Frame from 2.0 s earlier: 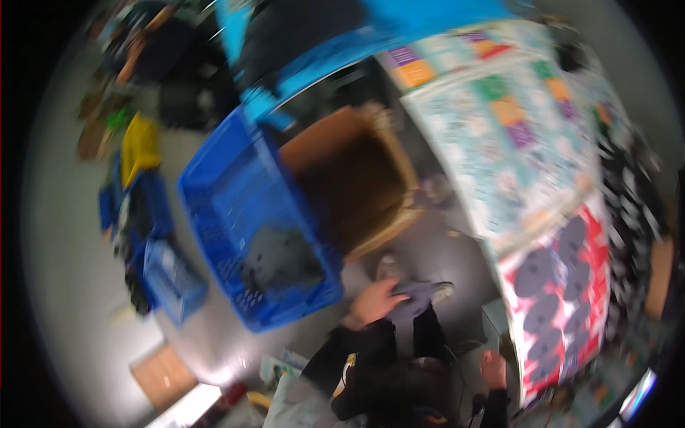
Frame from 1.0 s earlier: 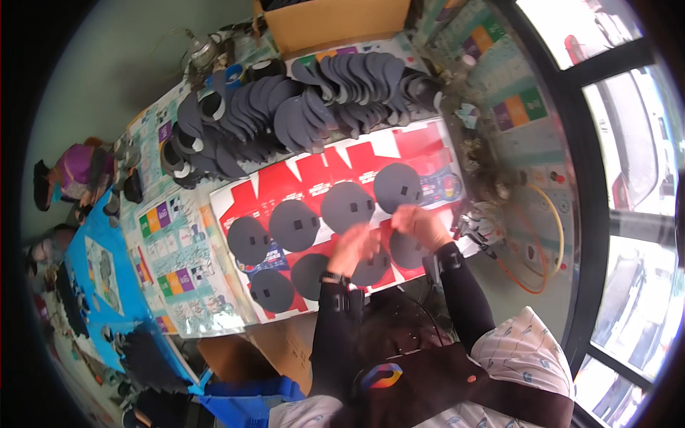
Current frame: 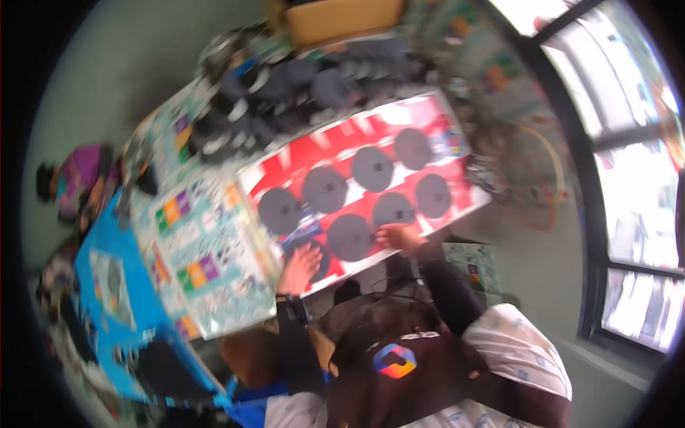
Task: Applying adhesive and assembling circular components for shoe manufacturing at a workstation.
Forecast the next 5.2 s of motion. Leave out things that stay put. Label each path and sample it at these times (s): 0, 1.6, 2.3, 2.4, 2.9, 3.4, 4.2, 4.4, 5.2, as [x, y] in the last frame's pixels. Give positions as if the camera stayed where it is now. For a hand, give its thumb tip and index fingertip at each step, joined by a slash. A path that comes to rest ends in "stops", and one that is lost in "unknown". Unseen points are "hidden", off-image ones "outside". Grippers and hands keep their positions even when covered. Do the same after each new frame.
black adhesive spray gun with hoses: [482, 174] [364, 270] [317, 263] [319, 265] [309, 250] [309, 245] [321, 254] [326, 270] [337, 266]
left hand: [287, 251]/[302, 246] [312, 368]/[310, 363] [313, 393]/[313, 388] [312, 391]/[311, 386] [305, 383]/[304, 377] [308, 381]/[307, 376] stops
right hand: [390, 222]/[380, 224] [381, 279]/[363, 258] [328, 259]/[321, 254] [330, 259]/[325, 256] [320, 257]/[309, 244] [321, 249]/[310, 239] [331, 255]/[325, 247] [332, 266]/[327, 259] [347, 263]/[343, 256]

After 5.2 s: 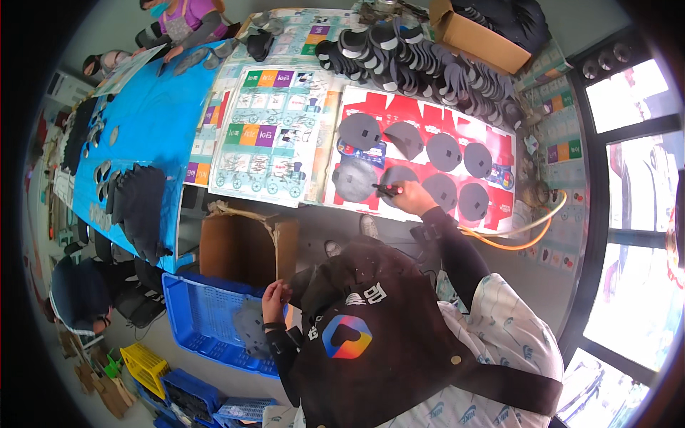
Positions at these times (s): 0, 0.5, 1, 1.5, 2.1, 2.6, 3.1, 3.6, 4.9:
black adhesive spray gun with hoses: [387, 189] [422, 194] [426, 186] [432, 187] [420, 204] [454, 194] [462, 199] [471, 202] [472, 207]
left hand: [279, 285]/[282, 281] [286, 271]/[290, 269] [289, 266]/[292, 264] [297, 268]/[299, 264] [294, 271]/[298, 268] [301, 271]/[303, 268] [307, 263]/[309, 260] [315, 259]/[317, 256] [315, 255]/[317, 252]
right hand: [395, 193]/[394, 187] [427, 200]/[426, 196] [430, 192]/[426, 187] [436, 193]/[433, 189] [425, 207]/[422, 202] [459, 202]/[454, 193] [466, 205]/[464, 203] [477, 205]/[473, 203] [478, 212]/[475, 206]

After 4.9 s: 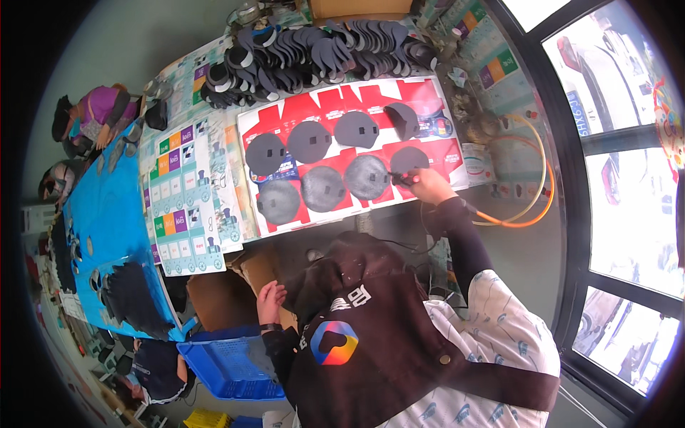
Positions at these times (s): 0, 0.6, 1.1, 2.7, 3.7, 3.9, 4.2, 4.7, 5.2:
black adhesive spray gun with hoses: [402, 179] [429, 170] [443, 175] [442, 170] [282, 149] [273, 149] [265, 152] [276, 150] [274, 157]
right hand: [411, 182]/[407, 176] [433, 175]/[431, 171] [447, 175]/[448, 177] [447, 173]/[446, 170] [284, 150]/[280, 147] [275, 152]/[271, 149] [270, 152]/[265, 150] [282, 150]/[277, 147] [277, 159]/[277, 153]

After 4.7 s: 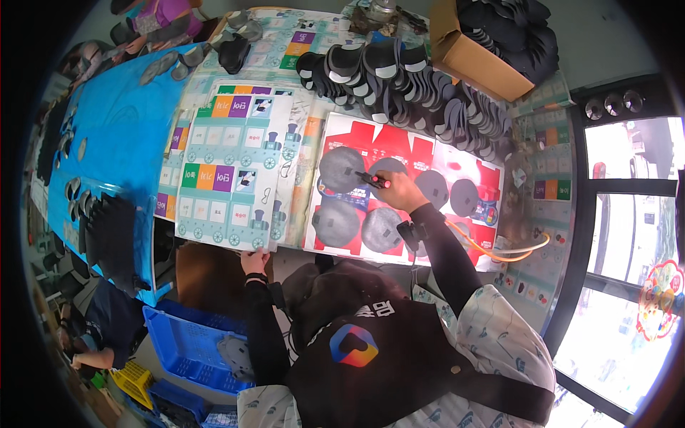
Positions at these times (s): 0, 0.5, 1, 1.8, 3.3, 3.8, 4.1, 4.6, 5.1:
black adhesive spray gun with hoses: [374, 180] [370, 186] [373, 189] [416, 190] [420, 187] [413, 199] [456, 192] [456, 196] [468, 195]
left hand: [259, 245]/[256, 244] [247, 293]/[247, 284] [241, 295]/[244, 287] [261, 293]/[260, 287] [267, 294]/[269, 295] [266, 295]/[270, 298] [266, 295]/[269, 296] [269, 284]/[275, 279] [286, 292]/[284, 288]
right hand: [381, 184]/[374, 176] [375, 191]/[373, 184] [377, 196]/[374, 184] [423, 195]/[419, 188] [421, 198]/[419, 193] [419, 202]/[419, 199] [458, 204]/[456, 197] [460, 202]/[458, 199] [468, 200]/[469, 197]

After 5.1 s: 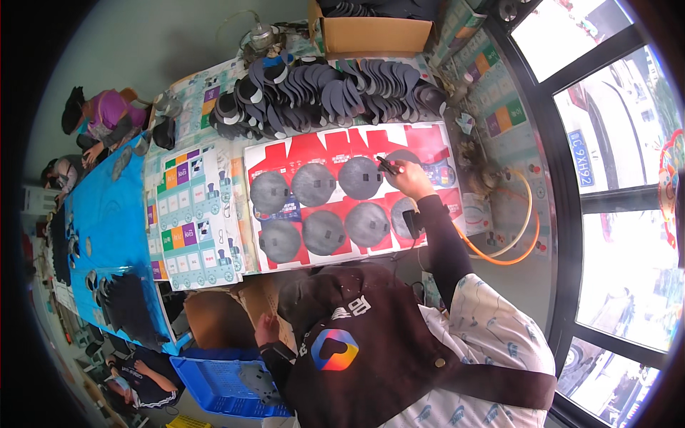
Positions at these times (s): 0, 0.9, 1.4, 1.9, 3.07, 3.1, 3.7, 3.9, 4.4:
black adhesive spray gun with hoses: [389, 167] [382, 174] [387, 187] [411, 177] [429, 157] [431, 157] [432, 177] [438, 164] [422, 178]
left hand: [272, 318]/[270, 315] [270, 316]/[274, 311] [280, 332]/[283, 328] [276, 310]/[279, 309] [285, 310]/[288, 310] [281, 309]/[285, 309] [279, 305]/[285, 307] [279, 306]/[285, 309] [283, 313]/[287, 310]
right hand: [390, 172]/[393, 168] [387, 182]/[386, 178] [394, 188]/[390, 189] [417, 184]/[413, 178] [434, 160]/[428, 161] [436, 160]/[430, 162] [439, 179]/[433, 177] [437, 173]/[434, 167] [424, 183]/[421, 181]

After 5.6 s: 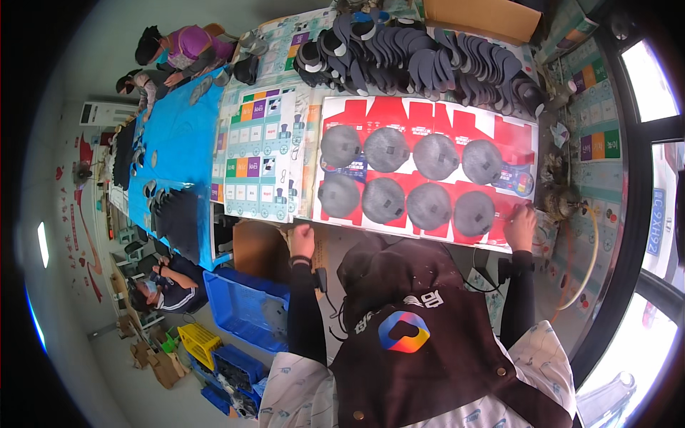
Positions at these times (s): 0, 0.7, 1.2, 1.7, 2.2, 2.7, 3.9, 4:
dark gray fabric disc: [338, 196] [338, 196] [338, 196] [342, 193] [274, 143] [233, 119] [236, 111] [236, 111]
dark gray fabric disc: [383, 200] [383, 200] [383, 200] [385, 202] [334, 171] [257, 116] [279, 104] [279, 104]
left hand: [311, 230]/[308, 226] [326, 194]/[327, 186] [328, 190]/[326, 189] [330, 191]/[326, 190] [269, 161]/[270, 161] [234, 130]/[233, 124] [291, 144]/[289, 139] [315, 143]/[313, 133]
right hand: [513, 221]/[522, 207] [408, 202]/[408, 199] [400, 188]/[399, 183] [379, 180]/[380, 180] [344, 164]/[347, 164] [269, 108]/[272, 109] [343, 147]/[345, 144] [375, 155]/[377, 151]

